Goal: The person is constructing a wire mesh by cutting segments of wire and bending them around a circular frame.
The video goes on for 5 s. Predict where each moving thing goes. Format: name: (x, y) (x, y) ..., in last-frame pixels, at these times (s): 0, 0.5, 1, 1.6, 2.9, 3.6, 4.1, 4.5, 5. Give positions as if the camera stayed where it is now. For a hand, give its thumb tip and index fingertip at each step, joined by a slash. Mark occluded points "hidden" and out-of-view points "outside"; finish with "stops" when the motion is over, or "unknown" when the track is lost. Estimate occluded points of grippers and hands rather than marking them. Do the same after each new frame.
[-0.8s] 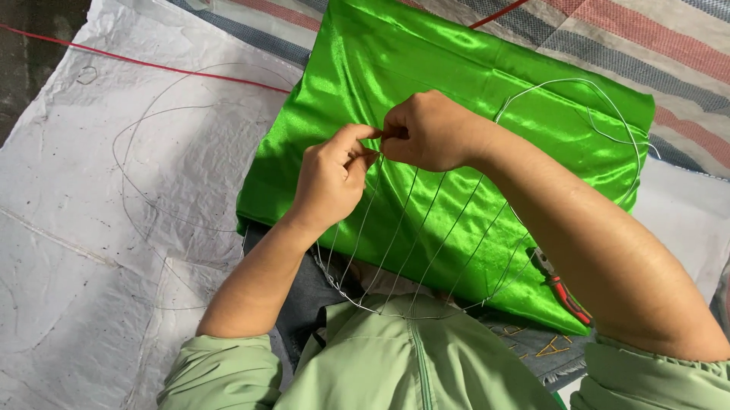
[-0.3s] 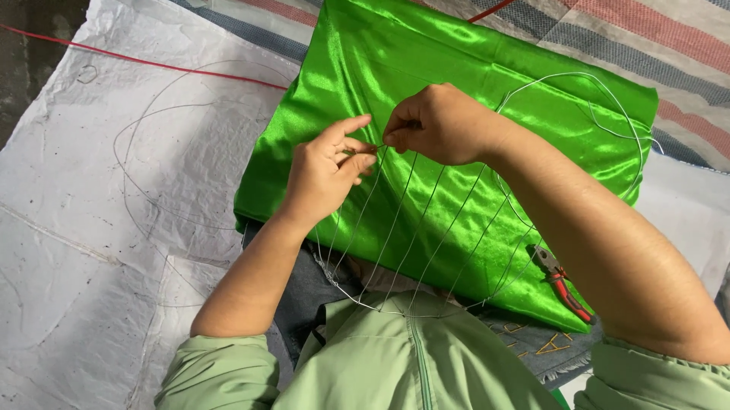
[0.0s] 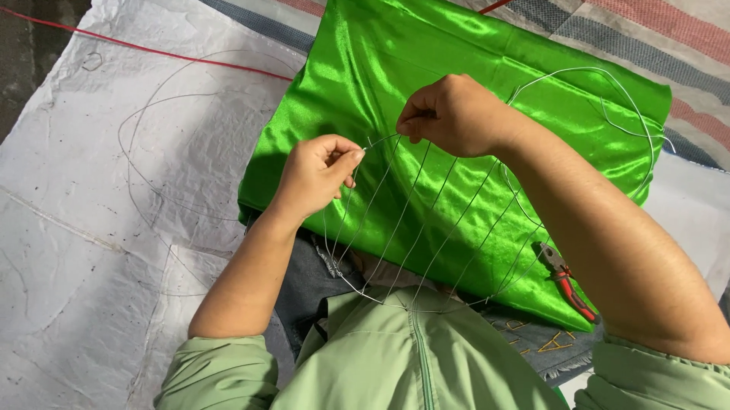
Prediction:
round wire mesh frame: (431, 221) (426, 224) (438, 208) (421, 212) (438, 214) stops
left hand: (358, 157)/(359, 158) (370, 155)/(373, 148) (319, 224)/(326, 212) (310, 220)/(315, 210) (322, 230)/(324, 221) (325, 229)/(327, 221) (324, 225)/(325, 215) (323, 225)/(326, 212) (395, 131)/(392, 134)
right hand: (408, 131)/(404, 128) (404, 139)/(401, 134) (432, 112)/(428, 102) (435, 111)/(440, 117) (345, 191)/(334, 177) (453, 96)/(453, 67) (466, 112)/(469, 119) (474, 118)/(476, 126) (470, 121)/(472, 128)

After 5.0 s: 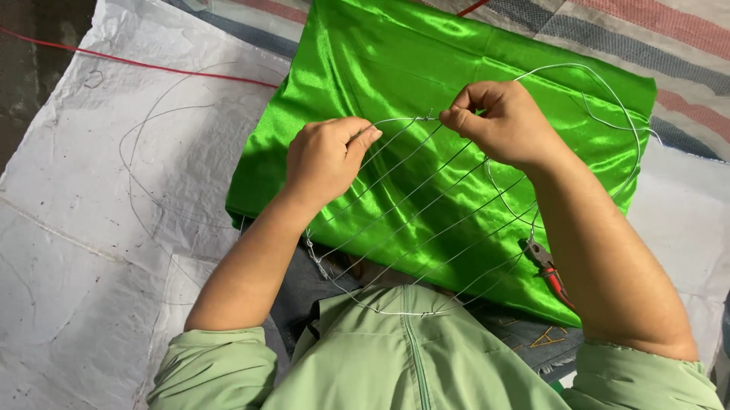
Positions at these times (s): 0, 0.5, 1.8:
left hand: (376, 133)/(374, 137) (345, 168)/(334, 142) (305, 235)/(315, 250)
right hand: (450, 121)/(453, 128) (455, 116)/(461, 126) (461, 113)/(467, 122)

